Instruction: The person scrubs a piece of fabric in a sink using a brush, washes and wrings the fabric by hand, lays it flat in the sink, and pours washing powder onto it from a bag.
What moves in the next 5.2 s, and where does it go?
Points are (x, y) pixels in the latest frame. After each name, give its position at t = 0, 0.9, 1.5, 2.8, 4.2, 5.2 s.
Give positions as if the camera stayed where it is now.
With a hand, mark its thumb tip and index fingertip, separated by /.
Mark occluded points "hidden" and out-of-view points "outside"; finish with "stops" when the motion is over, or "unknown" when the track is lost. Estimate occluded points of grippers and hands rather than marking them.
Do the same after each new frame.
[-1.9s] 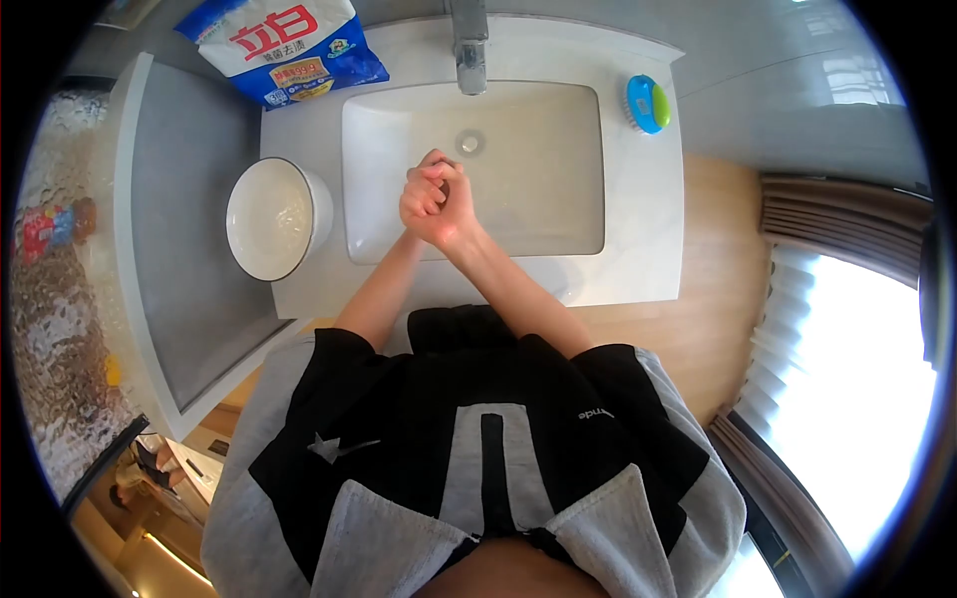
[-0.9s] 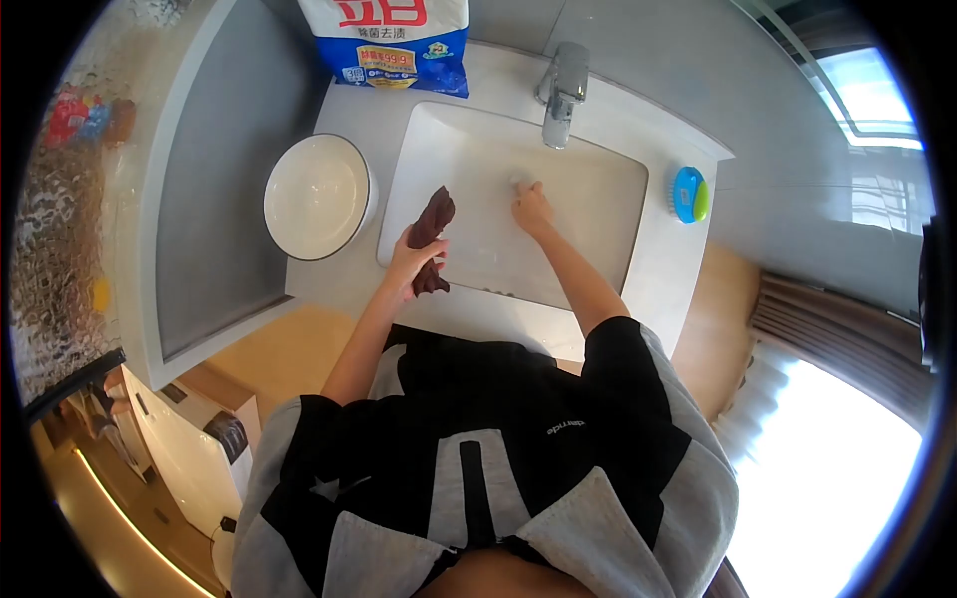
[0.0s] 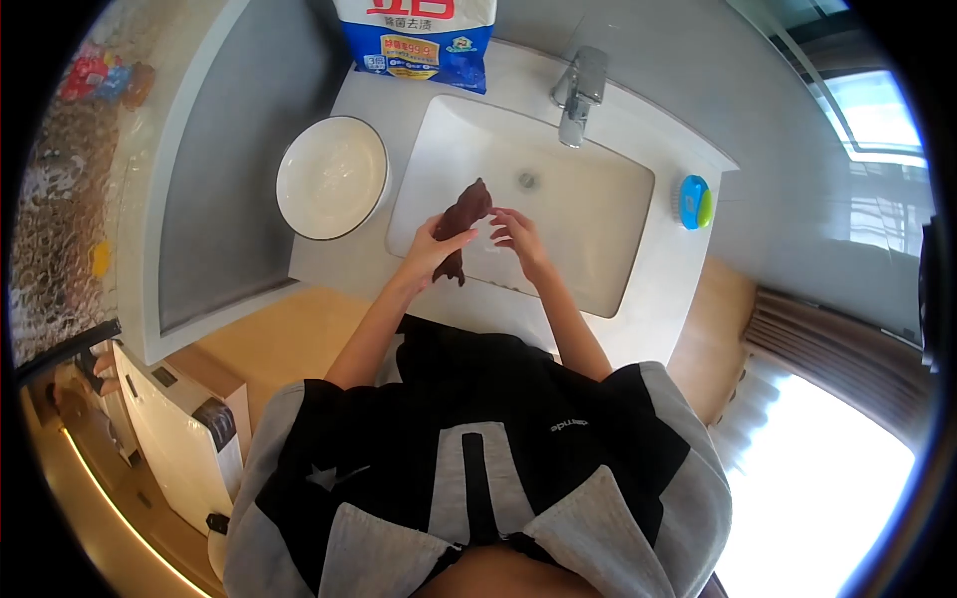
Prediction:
dark brown cloth: (456, 226) (511, 248) (516, 251) (558, 269) (526, 235) (527, 247)
left hand: (473, 231)/(465, 216) (473, 224)/(485, 217) (480, 213)/(478, 216) (518, 255)/(527, 258) (520, 209)/(517, 202) (469, 199)/(472, 187)
right hand: (503, 214)/(493, 213) (529, 276)/(535, 255) (542, 277)/(560, 268) (606, 289)/(595, 259) (595, 258)/(605, 248) (613, 269)/(619, 264)

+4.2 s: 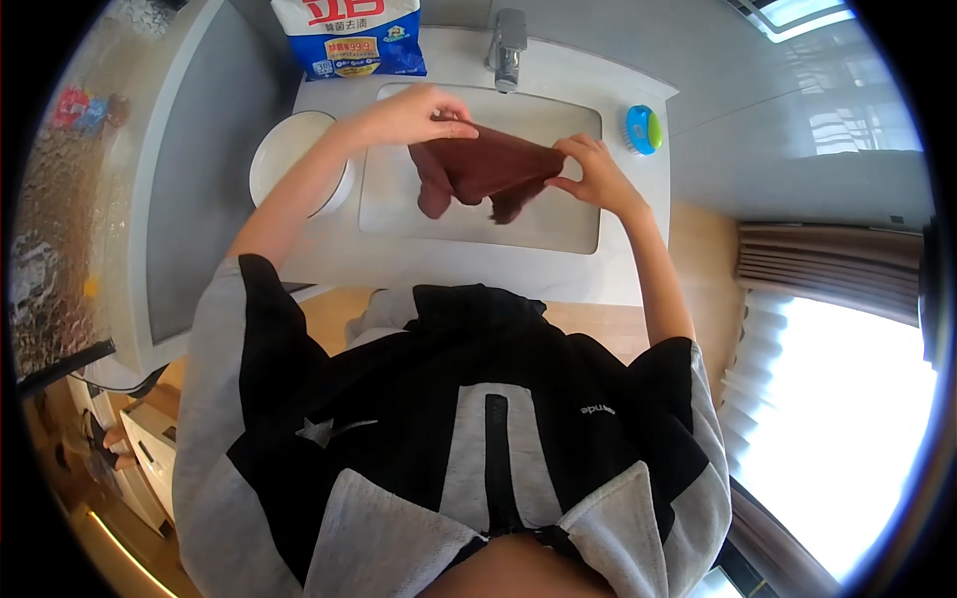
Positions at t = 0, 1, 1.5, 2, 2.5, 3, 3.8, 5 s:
dark brown cloth: (481, 164) (490, 191) (494, 178) (515, 120) (492, 215) (506, 113) (486, 167) (444, 176)
left hand: (468, 135)/(465, 133) (427, 159)/(427, 148) (416, 210)/(423, 208) (432, 104)/(438, 96) (410, 234)/(418, 221) (420, 79)/(425, 73) (415, 210)/(416, 209) (403, 227)/(408, 227)
right hand: (553, 176)/(560, 164) (578, 194)/(582, 188) (571, 237)/(569, 230) (610, 149)/(610, 142) (569, 241)/(564, 234) (600, 113)/(594, 108) (547, 221)/(538, 220) (388, 36)/(397, 25)

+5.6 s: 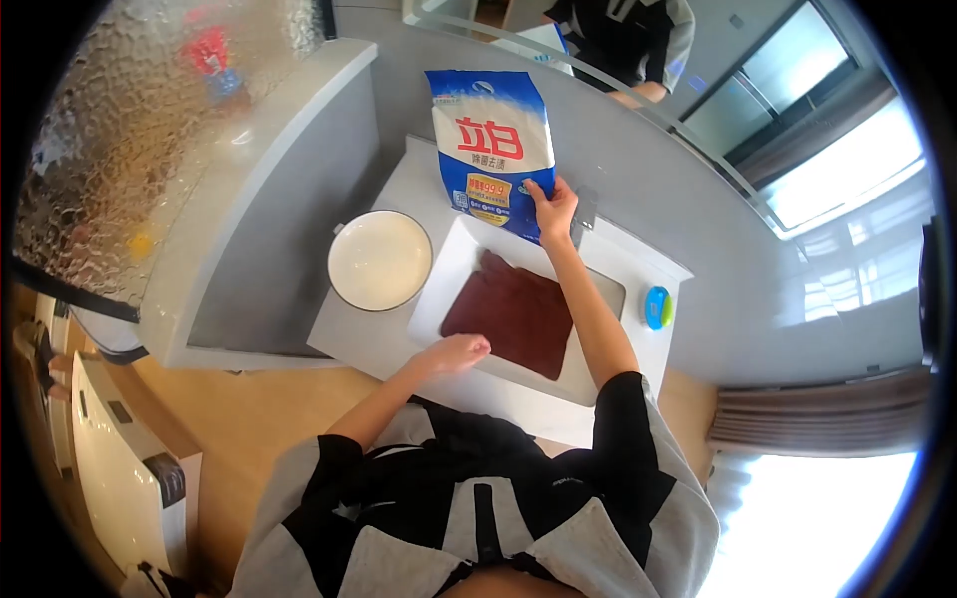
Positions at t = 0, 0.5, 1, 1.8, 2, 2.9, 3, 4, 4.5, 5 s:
blue and white washing powder bag: (492, 149) (599, 264) (610, 315) (599, 312) (597, 311) (591, 314) (591, 311) (604, 313) stops
left hand: (488, 350)/(485, 346) (547, 328)/(539, 278) (580, 354)/(571, 342) (578, 380)/(591, 353) (578, 376)/(588, 357) (584, 372)/(590, 363) (583, 370)/(589, 361) (589, 368)/(580, 353) (597, 366)/(588, 358) (597, 367)/(597, 364)
right hand: (528, 182)/(533, 180) (658, 301)/(661, 292) (665, 350)/(674, 355) (666, 341)/(673, 339) (666, 336)/(672, 333) (650, 321)/(659, 315) (651, 318)/(657, 313) (668, 329)/(673, 325) (665, 339)/(672, 337) (669, 343)/(674, 342)

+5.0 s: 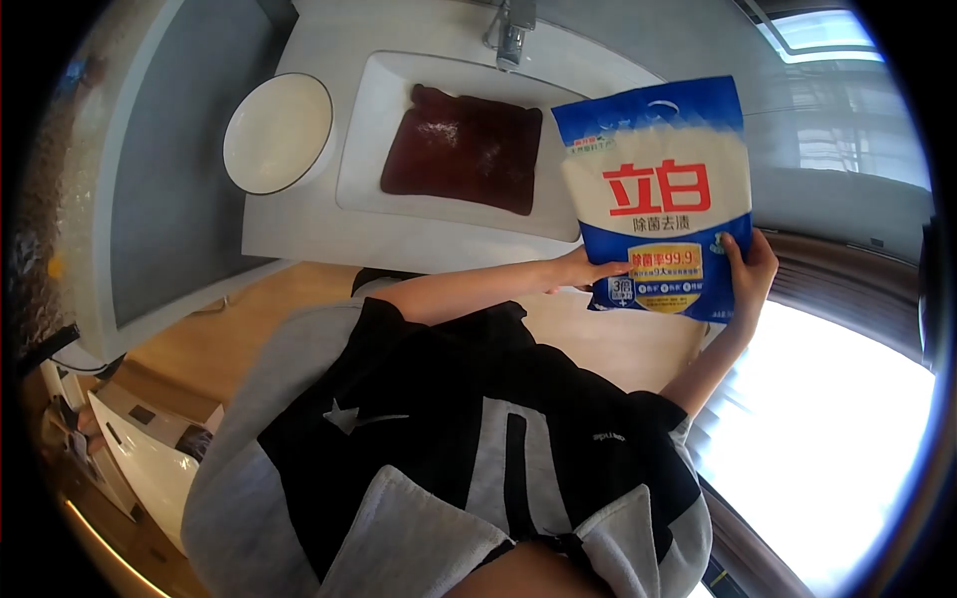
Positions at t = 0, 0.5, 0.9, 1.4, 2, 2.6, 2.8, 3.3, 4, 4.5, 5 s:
blue and white washing powder bag: (658, 197) (655, 197) (649, 193) (637, 191) (649, 196) (656, 197) (653, 192) (653, 179) (662, 173) (663, 176) (654, 170)
left hand: (637, 266)/(625, 245) (636, 263)/(621, 251) (624, 264)/(607, 244) (636, 271)/(605, 253) (647, 280)/(614, 260) (650, 269)/(618, 256) (650, 263)/(615, 252) (641, 249)/(611, 231) (633, 224)/(613, 213) (633, 218)/(616, 216) (631, 231)/(611, 224)
right hand: (726, 235)/(730, 232) (724, 232)/(731, 227) (718, 237)/(722, 231) (724, 210)/(728, 201) (740, 226)/(741, 215) (748, 209)/(745, 189) (745, 210)/(745, 193) (735, 212)/(738, 200) (726, 213)/(732, 209) (723, 211)/(729, 210) (721, 207)/(724, 202)

